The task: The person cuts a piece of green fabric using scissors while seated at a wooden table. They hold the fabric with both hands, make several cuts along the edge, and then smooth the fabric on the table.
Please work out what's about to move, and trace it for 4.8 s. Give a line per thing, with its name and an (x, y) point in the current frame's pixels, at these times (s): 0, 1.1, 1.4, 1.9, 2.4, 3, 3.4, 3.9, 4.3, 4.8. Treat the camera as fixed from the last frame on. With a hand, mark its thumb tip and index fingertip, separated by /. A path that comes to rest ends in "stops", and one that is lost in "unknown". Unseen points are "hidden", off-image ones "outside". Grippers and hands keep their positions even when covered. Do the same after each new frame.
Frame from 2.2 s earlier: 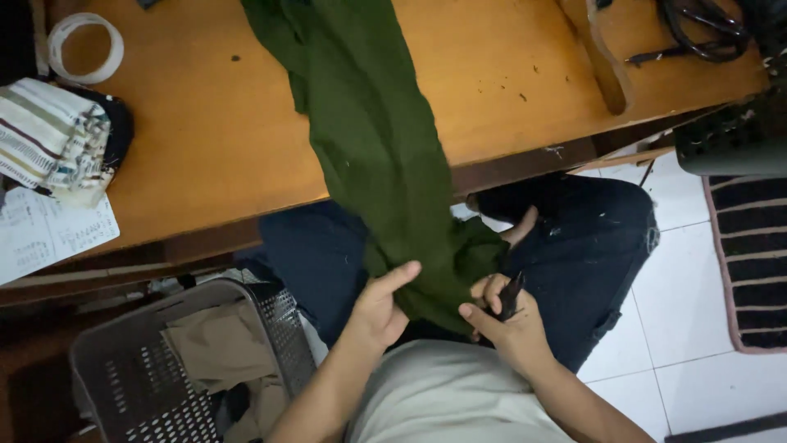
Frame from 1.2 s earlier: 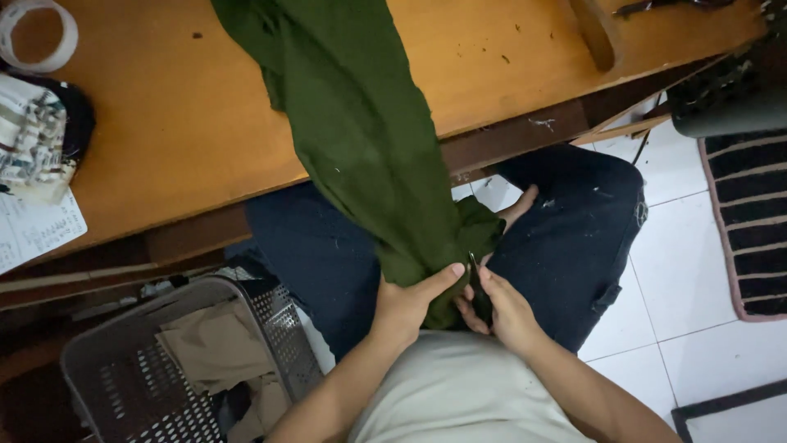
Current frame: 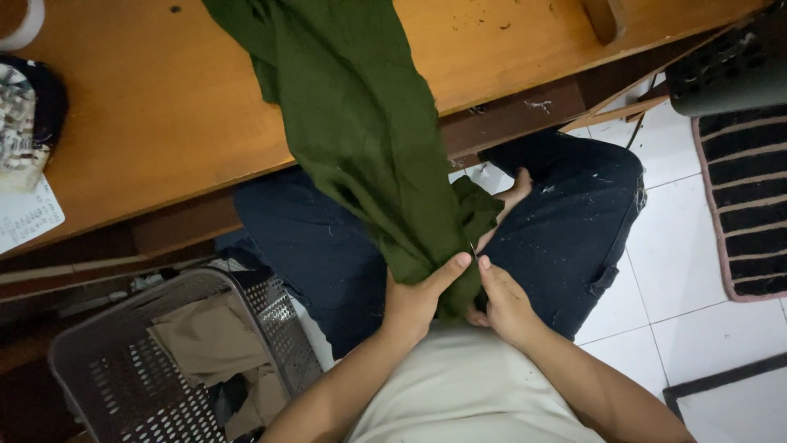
small black thread snips: (480, 281) (483, 281) (485, 268) (495, 247) (497, 249) (477, 251) (482, 249) (479, 245) stops
left hand: (478, 257)/(429, 229) (483, 256)/(434, 229) (481, 258)/(441, 234) (475, 264)/(432, 231) (461, 217)/(425, 187) (477, 239)/(446, 209) (476, 241)/(447, 212) (477, 243)/(448, 217) stops
right hand: (490, 260)/(461, 294) (489, 253)/(475, 291) (497, 244)/(473, 276) (462, 250)/(466, 241) (470, 249)/(473, 250) (484, 223)/(468, 247) (490, 218)/(467, 244) (487, 216)/(464, 248) (489, 214)/(472, 249) (481, 213)/(482, 245)

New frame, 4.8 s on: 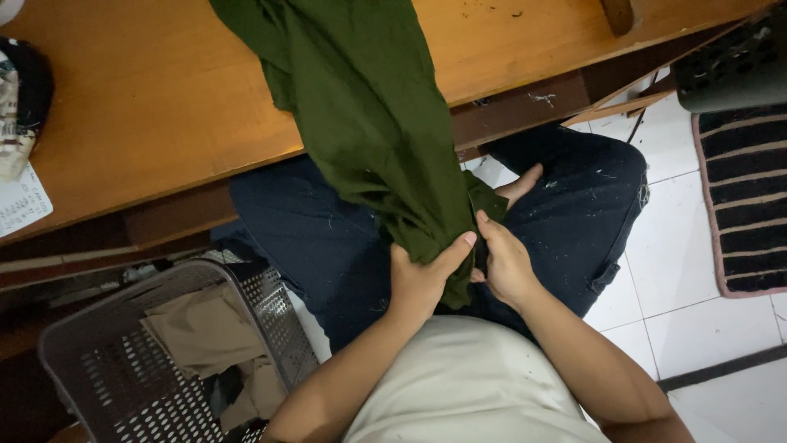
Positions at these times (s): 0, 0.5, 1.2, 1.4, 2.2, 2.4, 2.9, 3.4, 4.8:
small black thread snips: (480, 236) (475, 231) (477, 231) (474, 228) (473, 218) (473, 219) (471, 212) (471, 212) (488, 207)
left hand: (478, 239)/(448, 215) (480, 238)/(451, 219) (481, 238)/(451, 219) (486, 239)/(454, 219) (483, 242)/(451, 217) (482, 241)/(452, 216) (480, 244)/(451, 217) (482, 246)/(451, 220) (446, 241)/(433, 215)
right hand: (484, 209)/(484, 241) (484, 199)/(465, 241) (481, 204)/(476, 230) (476, 199)/(473, 228) (485, 193)/(466, 239) (483, 198)/(468, 232) (475, 188)/(453, 213) (469, 187)/(449, 201) (462, 212)/(469, 213)

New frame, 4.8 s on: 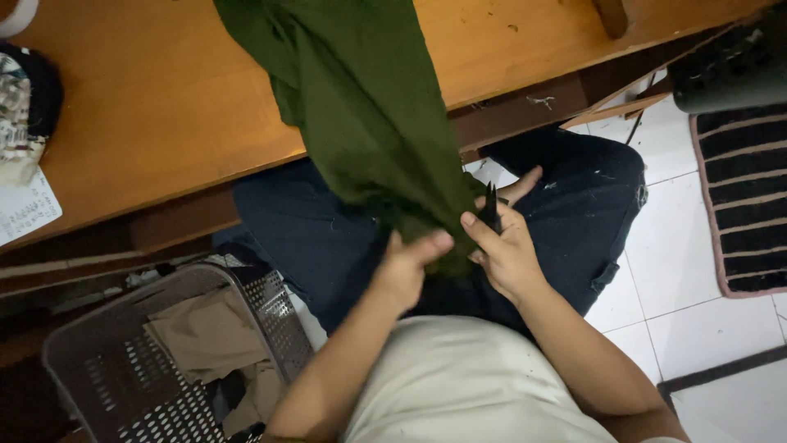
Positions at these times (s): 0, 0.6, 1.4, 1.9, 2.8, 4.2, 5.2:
small black thread snips: (491, 210) (487, 230) (478, 238) stops
left hand: (449, 244)/(436, 218) (431, 161)/(411, 165) (470, 209)/(429, 178) (468, 203)/(425, 176) (468, 210)/(427, 180) stops
right hand: (465, 216)/(472, 216) (463, 234)/(468, 232) (484, 209)/(475, 243) (479, 212)/(470, 246) (475, 207)/(470, 242) (487, 214)/(465, 217) (481, 225)/(453, 246)

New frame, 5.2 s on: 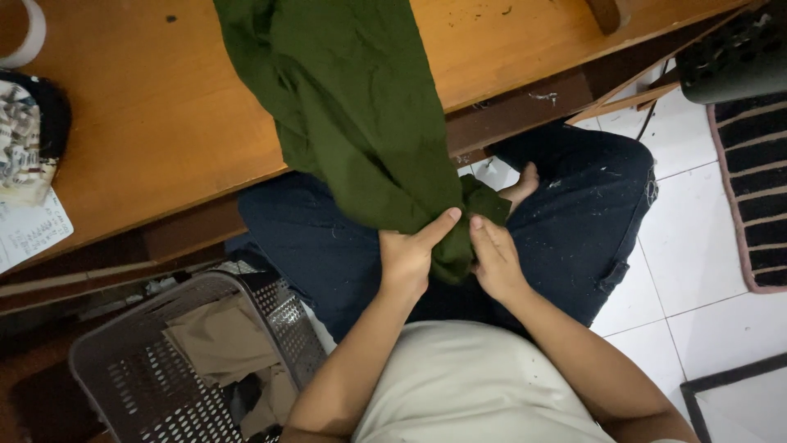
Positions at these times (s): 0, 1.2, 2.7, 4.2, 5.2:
left hand: (464, 216)/(423, 183) (458, 209)/(440, 196) (471, 217)/(436, 193) (466, 215)/(426, 187) (465, 217)/(422, 185)
right hand: (480, 224)/(453, 246) (475, 225)/(457, 239) (478, 209)/(467, 247) (479, 202)/(471, 231) (477, 199)/(458, 234)

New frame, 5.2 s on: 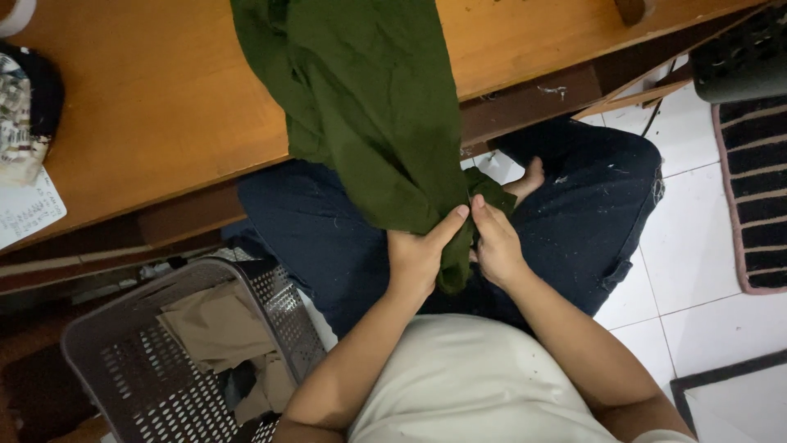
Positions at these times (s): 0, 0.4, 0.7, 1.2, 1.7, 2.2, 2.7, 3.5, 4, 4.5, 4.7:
green fabric: (381, 118) (381, 118) (380, 118) (377, 116) (379, 116) (379, 108) (375, 84) (372, 81) (383, 80) (386, 78) (390, 78)
small black thread snips: (475, 221) (474, 217) (471, 211) (472, 211) (471, 205) (481, 194) (503, 160) (641, 108) (511, 198) (528, 201) (533, 201)
left hand: (472, 213)/(429, 179) (475, 216)/(430, 181) (475, 216)/(429, 179) (476, 215)/(429, 181) (477, 218)/(430, 180) (478, 214)/(443, 184) (463, 209)/(428, 188) (412, 195)/(410, 193) (462, 204)/(454, 209) (460, 169)/(434, 156) (457, 165)/(436, 156)
right hand: (485, 195)/(464, 230) (485, 192)/(471, 229) (479, 186)/(461, 226) (477, 188)/(463, 216) (465, 202)/(456, 174) (505, 171)/(475, 205) (460, 170)/(490, 181) (587, 90)/(610, 118) (447, 204)/(491, 222) (476, 196)/(508, 219) (477, 193)/(510, 218)

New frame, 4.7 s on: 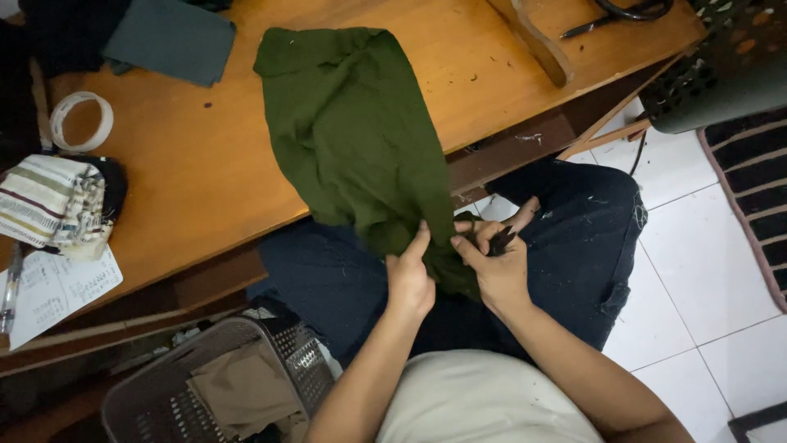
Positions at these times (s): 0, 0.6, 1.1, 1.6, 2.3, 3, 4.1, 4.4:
small black thread snips: (500, 240) (515, 240) (476, 260) (472, 261) (471, 254) (473, 254) (470, 254) (491, 247)
left hand: (431, 217)/(416, 209) (457, 230)/(425, 209) (463, 241)/(435, 214) (462, 241)/(431, 217) (464, 246)/(431, 217) (468, 246)/(438, 219) (467, 247)/(440, 222) (452, 240)/(427, 222)
right hand: (452, 238)/(483, 257) (463, 239)/(494, 257) (483, 263)/(481, 238) (493, 256)/(465, 254) (500, 251)/(470, 256) (472, 267)/(471, 243) (475, 268)/(470, 237) (460, 245)/(478, 267)

